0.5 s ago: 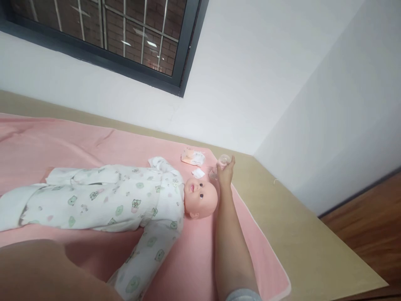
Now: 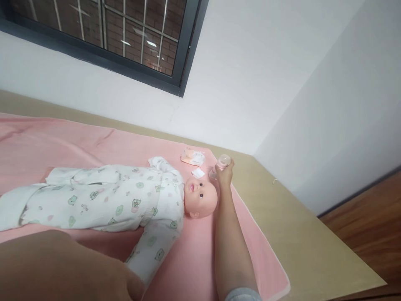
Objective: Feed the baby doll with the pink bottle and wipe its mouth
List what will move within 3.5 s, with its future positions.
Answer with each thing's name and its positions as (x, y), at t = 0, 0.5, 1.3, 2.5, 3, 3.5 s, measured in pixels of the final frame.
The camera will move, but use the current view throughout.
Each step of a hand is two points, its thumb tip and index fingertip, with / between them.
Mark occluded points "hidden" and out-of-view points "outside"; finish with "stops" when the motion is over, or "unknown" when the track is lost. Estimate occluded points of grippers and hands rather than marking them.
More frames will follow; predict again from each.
pink baby bottle: (218, 168) (220, 162) (174, 146) (127, 150) stops
clear bottle cap: (224, 161) (227, 154) (186, 132) hidden (212, 175) (215, 173)
right hand: (217, 166)/(231, 159) (219, 158)/(231, 152) (169, 143)/(186, 128) unknown

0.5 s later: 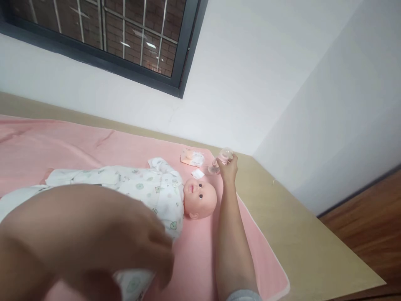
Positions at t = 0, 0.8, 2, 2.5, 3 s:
pink baby bottle: (219, 162) (173, 146) (127, 152) stops
clear bottle cap: (226, 155) (185, 133) hidden (211, 176) (214, 174)
right hand: (218, 159)/(230, 153) (168, 144)/(185, 129) unknown

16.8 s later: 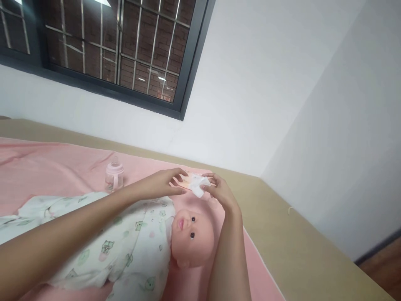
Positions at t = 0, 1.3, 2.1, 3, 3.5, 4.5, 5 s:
white folded tissue: (199, 186) (167, 234) (168, 242) (170, 229) (171, 227) (172, 232) (166, 235)
left hand: (187, 192)/(187, 179) (174, 222)/(176, 227) (172, 227)/(175, 233) (169, 214)/(178, 222) (166, 216)/(180, 221) (176, 214)/(184, 222) (175, 220)/(179, 225)
right hand: (201, 187)/(203, 178) (198, 193)/(196, 192) stops

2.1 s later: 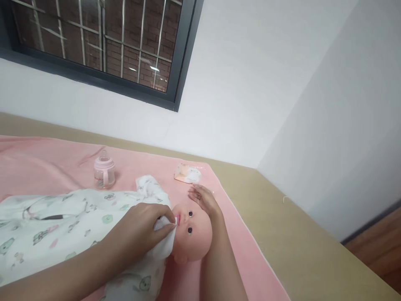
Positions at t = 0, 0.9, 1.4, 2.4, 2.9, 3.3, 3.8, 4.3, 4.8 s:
white folded tissue: (164, 239) (165, 225) (166, 223) (168, 228) (162, 232) (160, 234) (161, 230) (166, 224) (168, 235)
left hand: (168, 223)/(171, 229) (164, 209)/(174, 217) (161, 212)/(176, 216) (172, 209)/(181, 217) (171, 216)/(176, 221) (169, 222)/(173, 228) (168, 214)/(173, 220) (171, 208)/(175, 215) (174, 214)/(181, 221)

